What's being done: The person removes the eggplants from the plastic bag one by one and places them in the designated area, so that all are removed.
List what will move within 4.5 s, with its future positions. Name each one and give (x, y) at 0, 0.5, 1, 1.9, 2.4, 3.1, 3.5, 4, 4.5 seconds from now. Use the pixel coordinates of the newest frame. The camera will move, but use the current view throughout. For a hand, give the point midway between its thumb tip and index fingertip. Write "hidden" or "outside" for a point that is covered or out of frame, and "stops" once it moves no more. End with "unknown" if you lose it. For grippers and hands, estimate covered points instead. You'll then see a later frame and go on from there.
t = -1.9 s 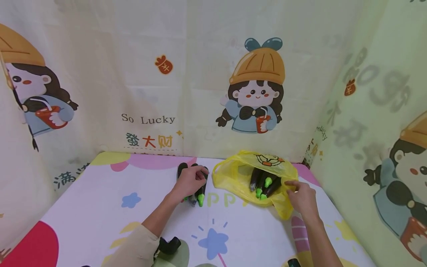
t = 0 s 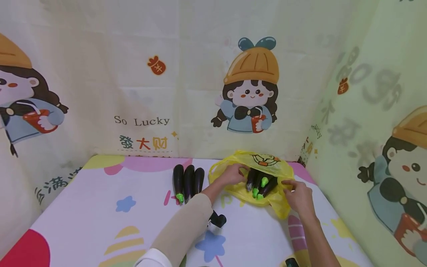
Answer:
dark purple eggplant with gray stem: (252, 177) (252, 177) (252, 175) (250, 177) (247, 178) (243, 178) (241, 180) (236, 188) (227, 192)
left hand: (248, 177) (255, 175) (257, 174) (255, 176) (251, 176) (246, 179) (245, 182) (240, 190) (230, 197)

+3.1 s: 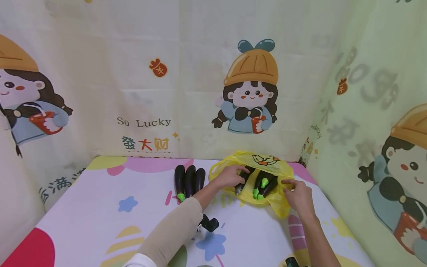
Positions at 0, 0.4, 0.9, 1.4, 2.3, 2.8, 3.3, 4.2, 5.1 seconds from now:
dark purple eggplant with gray stem: (243, 178) (241, 180) (237, 187) (227, 192) (210, 186) (200, 179) (189, 175) (171, 172) (168, 177)
left hand: (247, 178) (245, 182) (240, 190) (230, 196) (213, 190) (202, 183) (192, 179) (172, 175) (170, 178)

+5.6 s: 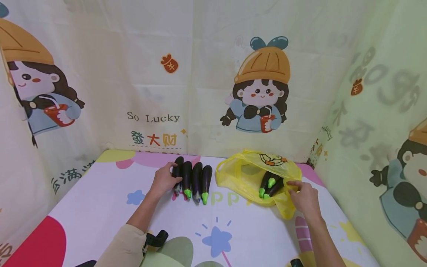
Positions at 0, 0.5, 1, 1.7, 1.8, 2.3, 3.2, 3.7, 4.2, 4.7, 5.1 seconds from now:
left hand: (177, 173) (176, 172) (176, 171) (202, 175) (208, 177) (239, 183) (266, 178) (272, 174) (275, 175) (279, 174) (280, 173)

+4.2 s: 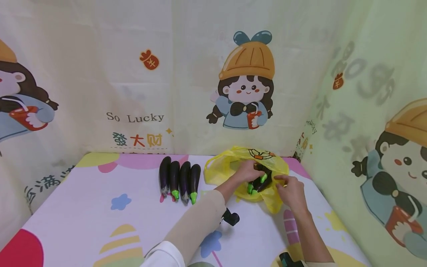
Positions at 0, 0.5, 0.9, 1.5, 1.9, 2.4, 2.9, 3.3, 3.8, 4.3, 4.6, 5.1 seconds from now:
dark purple eggplant with green stem: (263, 171) (262, 168) (263, 167) (264, 167) (266, 169) (264, 171) (259, 172) (254, 175) (246, 177) (228, 181) (216, 181) (192, 177)
left hand: (263, 171) (267, 169) (267, 168) (265, 169) (265, 170) (267, 176) (260, 174) (255, 178) (247, 184) (230, 189) (218, 189) (195, 182)

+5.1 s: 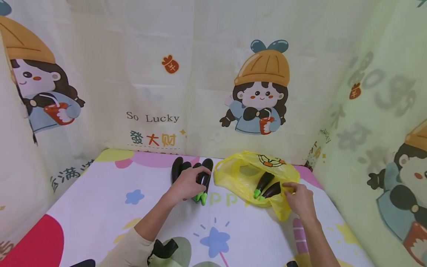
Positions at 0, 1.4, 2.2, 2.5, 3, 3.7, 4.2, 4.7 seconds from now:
dark purple eggplant with green stem: (204, 177) (168, 167) stops
left hand: (206, 182) (168, 171) (163, 173) (162, 171) (161, 173) (161, 171) (168, 168) (182, 170)

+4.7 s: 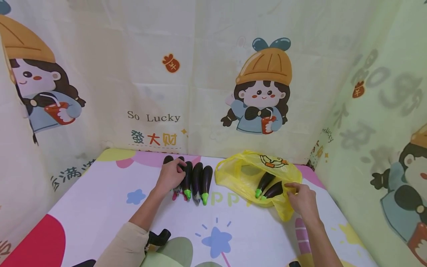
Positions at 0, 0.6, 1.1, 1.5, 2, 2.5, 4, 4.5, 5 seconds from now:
left hand: (183, 170) (204, 176) (226, 180) (235, 182) (250, 185) (259, 184) (271, 184) stops

